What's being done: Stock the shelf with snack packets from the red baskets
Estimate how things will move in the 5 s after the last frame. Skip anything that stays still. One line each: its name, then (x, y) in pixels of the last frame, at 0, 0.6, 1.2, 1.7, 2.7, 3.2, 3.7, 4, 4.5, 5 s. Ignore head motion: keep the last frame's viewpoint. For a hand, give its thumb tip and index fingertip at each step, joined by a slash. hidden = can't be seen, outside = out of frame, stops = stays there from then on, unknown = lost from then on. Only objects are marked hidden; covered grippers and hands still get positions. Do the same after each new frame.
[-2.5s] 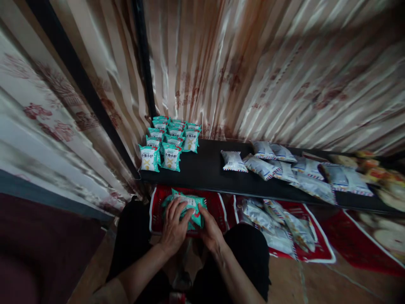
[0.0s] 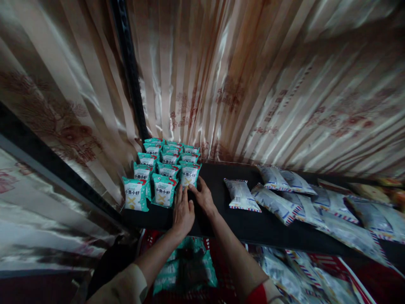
teal and white snack packet: hidden hidden hidden hidden (192, 268) (191, 267) (183, 287) (180, 302) (199, 254) (196, 222)
left hand: (189, 202)/(186, 187) (190, 202)/(187, 187) (191, 218)/(196, 205) (188, 285)/(195, 272) (188, 288)/(182, 253) unknown
right hand: (190, 184)/(195, 176) (188, 183)/(193, 173) (201, 200)/(200, 194) (202, 254)/(201, 245) (207, 254)/(199, 256) (204, 286)/(198, 270) outside/(191, 265) outside/(185, 267) (199, 273)/(201, 246) (202, 238)/(197, 220)

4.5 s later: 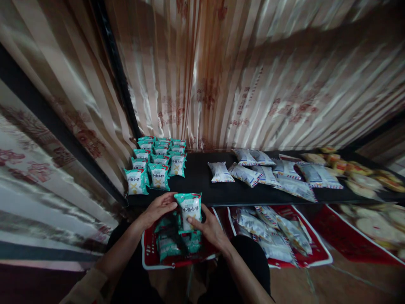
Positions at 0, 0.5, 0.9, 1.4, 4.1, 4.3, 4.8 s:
teal and white snack packet: (189, 211) (187, 194) (187, 178) (179, 175) stops
teal and white snack packet: hidden hidden hidden hidden (182, 222) (186, 233) (188, 250)
left hand: (178, 204)/(179, 195) (181, 194)/(180, 188) (178, 194)/(179, 186) (176, 195)/(177, 186) (174, 233)/(179, 218) (175, 247)/(187, 234) (171, 275)/(188, 272)
right hand: (189, 218)/(191, 206) (190, 197)/(187, 190) (186, 182)/(187, 174) (179, 179)/(183, 169) unknown

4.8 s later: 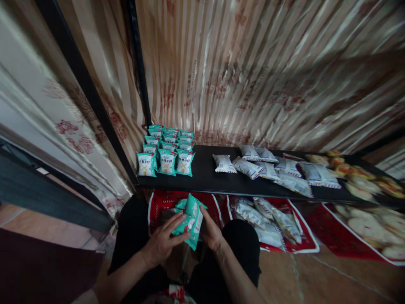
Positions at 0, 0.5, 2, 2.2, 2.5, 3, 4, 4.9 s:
teal and white snack packet: (192, 221) (190, 218) (192, 181) (189, 172) stops
left hand: (177, 237)/(191, 236) (179, 215)/(183, 215) (182, 194)/(184, 189) (180, 188)/(183, 183) (180, 188)/(184, 184) (178, 187)/(182, 181) (169, 171)/(161, 160) (171, 173)/(162, 163)
right hand: (200, 205)/(187, 210) (201, 208)/(195, 212) (190, 188)/(191, 181) (188, 178)/(190, 172) (187, 175)/(189, 170) (185, 176)/(190, 169) (183, 173)/(189, 168) (185, 175)/(193, 166)

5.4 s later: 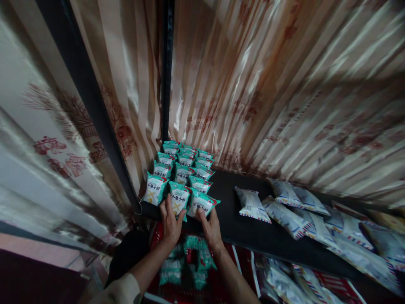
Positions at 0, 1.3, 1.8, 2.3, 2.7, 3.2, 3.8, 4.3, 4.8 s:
left hand: (182, 208)/(169, 194) (163, 223)/(164, 209) (162, 194)/(152, 178) (161, 193)/(155, 176) (163, 199)/(156, 181) (163, 198)/(150, 183) (177, 216)/(181, 204) (178, 217)/(182, 206) (170, 251)/(177, 247)
right hand: (200, 208)/(202, 202) (193, 252)/(188, 240) (172, 223)/(168, 208) (172, 216)/(168, 203) (173, 213)/(169, 200) (170, 218)/(167, 204) (200, 224)/(214, 210) (200, 218)/(208, 206) (211, 259)/(209, 252)

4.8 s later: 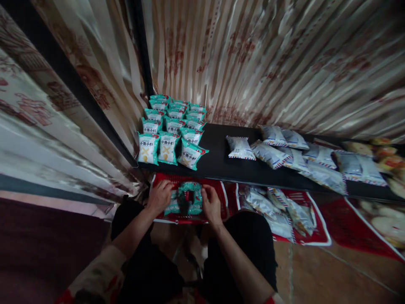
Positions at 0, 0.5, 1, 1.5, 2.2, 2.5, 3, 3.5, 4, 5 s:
teal and white snack packet: (189, 187) (188, 187) (191, 188) (190, 193) (192, 196) (199, 193) (196, 200) (204, 214) (242, 200) (220, 116)
left hand: (169, 190)/(175, 188) (180, 195)/(182, 187) (186, 190)/(184, 190) unknown
right hand: (204, 191)/(203, 188) (199, 190)/(197, 184) (201, 188)/(198, 189) (205, 191)/(201, 192) (211, 196)/(205, 198) (218, 192)/(211, 194) (215, 190)/(210, 196) (220, 206)/(214, 195) (254, 208)/(241, 191) (221, 121)/(221, 117)

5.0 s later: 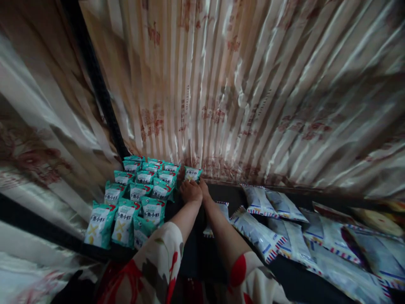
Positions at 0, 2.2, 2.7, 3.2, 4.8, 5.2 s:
teal and white snack packet: hidden hidden hidden hidden (192, 218) (199, 211)
left hand: (193, 182)/(194, 181) outside/(142, 303) unknown
right hand: (192, 182)/(193, 177) outside unknown

